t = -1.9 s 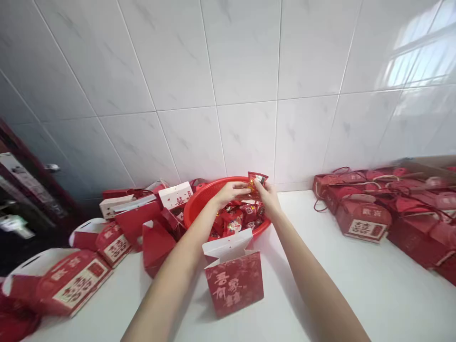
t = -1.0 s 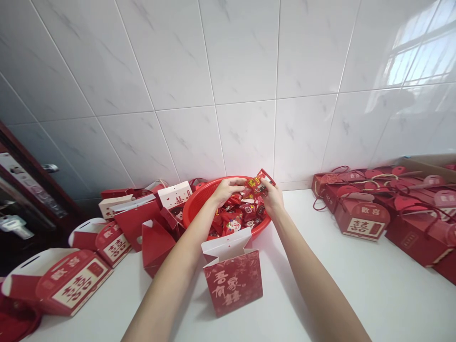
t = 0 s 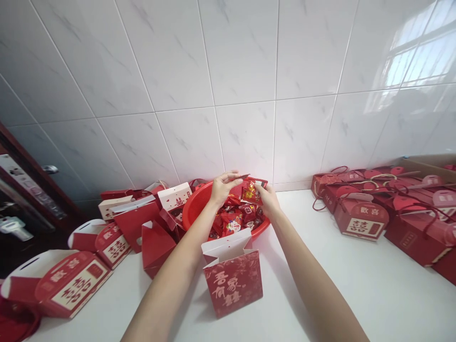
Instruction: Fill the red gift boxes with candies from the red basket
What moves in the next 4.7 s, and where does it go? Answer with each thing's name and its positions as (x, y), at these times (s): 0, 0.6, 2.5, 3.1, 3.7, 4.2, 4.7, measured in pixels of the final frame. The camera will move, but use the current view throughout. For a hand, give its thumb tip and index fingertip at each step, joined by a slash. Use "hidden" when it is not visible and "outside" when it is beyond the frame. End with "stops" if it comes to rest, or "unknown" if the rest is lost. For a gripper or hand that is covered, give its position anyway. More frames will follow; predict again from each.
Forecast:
handful of red-wrapped candies: (263, 184) (263, 184) (263, 185) (262, 185) (259, 186) (256, 185) (252, 188)
left hand: (243, 182)/(242, 178) (246, 199)/(251, 199) unknown

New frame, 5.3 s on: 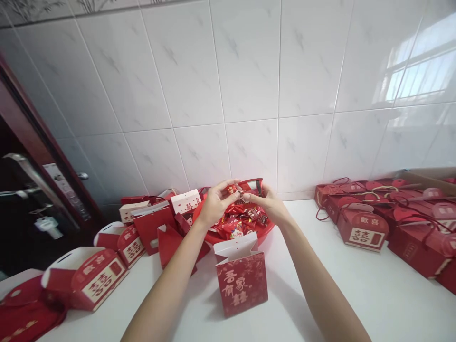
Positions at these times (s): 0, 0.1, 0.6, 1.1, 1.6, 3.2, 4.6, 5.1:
red floral gift bag with Chinese lettering: (242, 279) (242, 279) (242, 279) (242, 279) (242, 279) (238, 281) (236, 247) (234, 248)
handful of red-wrapped candies: (247, 192) (241, 196) (250, 218) (265, 209) (266, 213) (235, 254) hidden hidden
left hand: (244, 194)/(243, 182) (236, 201)/(236, 187) (224, 237)/(238, 238) (234, 240)/(254, 233) (236, 244)/(249, 235) (227, 263)/(236, 245) (224, 217)/(226, 206) (223, 217)/(225, 213)
right hand: (245, 193)/(243, 188) (240, 202)/(237, 192) (245, 240)/(253, 225) (253, 199)/(265, 209) (258, 195)/(263, 192) (234, 248)/(233, 250) (258, 199)/(257, 206) (258, 191)/(256, 196)

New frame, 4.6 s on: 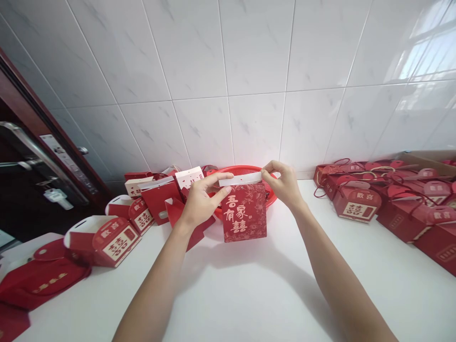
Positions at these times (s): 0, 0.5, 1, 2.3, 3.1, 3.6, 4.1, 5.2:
red floral gift bag with Chinese lettering: (244, 210) (244, 209) (258, 220) outside (404, 256) stops
red gift box with round gold emblem: (11, 323) (11, 323) (11, 323) (11, 323) (11, 323) (50, 325) (90, 327) (268, 293)
left hand: (232, 186)/(234, 177) (232, 186)/(233, 183) (243, 194)/(246, 194) (211, 247)/(213, 245) (84, 238)/(89, 235) unknown
right hand: (264, 172)/(263, 177) (266, 163)/(263, 168) (269, 194)/(268, 197) (390, 209)/(388, 200) (333, 212)/(332, 212) (322, 218)/(323, 220) (308, 229)/(309, 231) (267, 265)/(255, 251)

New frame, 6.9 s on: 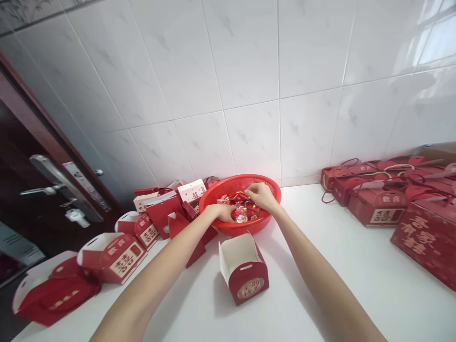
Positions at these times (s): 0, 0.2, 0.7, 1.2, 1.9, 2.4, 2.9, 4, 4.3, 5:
handful of red-wrapped candies and snack packet: hidden (247, 198) (248, 192) (254, 190) stops
left hand: (237, 228)/(239, 213) (239, 228)/(241, 207) (246, 207)/(242, 191) (240, 193)/(239, 186) (241, 222)/(245, 216) unknown
right hand: (246, 191)/(248, 198) (248, 195)/(249, 199) (248, 197)/(249, 189) (253, 193)/(257, 181) (250, 196)/(251, 190) (249, 195)/(250, 190) (250, 195)/(250, 191) (254, 190)/(257, 188) (255, 189)/(254, 187) (254, 190)/(252, 189)

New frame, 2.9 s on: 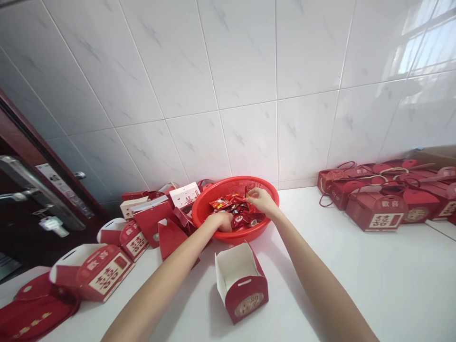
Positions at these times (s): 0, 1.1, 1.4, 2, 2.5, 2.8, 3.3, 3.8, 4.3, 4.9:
left hand: (229, 236)/(231, 230) (244, 237)/(248, 236) (239, 232)/(246, 231) (231, 236)/(236, 235) unknown
right hand: (247, 199)/(246, 195) (251, 194)/(254, 192) (252, 193)/(251, 191) (251, 194)/(249, 193) (250, 194)/(250, 193) (249, 194)/(250, 193) (245, 194)/(247, 193) (240, 200)/(246, 195) (253, 181)/(259, 183) (256, 179)/(260, 181)

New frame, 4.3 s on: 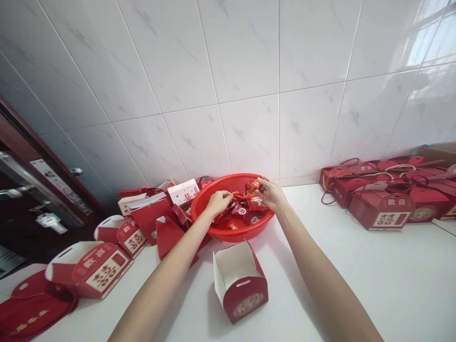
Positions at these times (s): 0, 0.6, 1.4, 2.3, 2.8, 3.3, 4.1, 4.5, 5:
red gift box with round gold emblem: (241, 282) (241, 282) (241, 282) (245, 281) (249, 281) (251, 281) (251, 284) (247, 276) (248, 269)
handful of red-wrapped candies and snack packet: (255, 190) (256, 189) (252, 190) (240, 205) (225, 240) (222, 248) (224, 247) (222, 265) (239, 270)
left hand: (234, 195)/(235, 199) (228, 200)/(224, 205) (244, 194)/(247, 187) (232, 258)/(231, 264) (225, 301)/(239, 255) (227, 299)/(246, 241) (227, 302)/(246, 245) (224, 303)/(239, 261) (220, 293)/(239, 247)
right hand: (253, 177)/(259, 180) (256, 175)/(260, 178) (256, 174)/(261, 176) (248, 191)/(252, 183) (225, 241)/(221, 231) (227, 252)/(215, 249) (235, 250)/(215, 242) (238, 250)/(217, 255) (250, 243)/(231, 247)

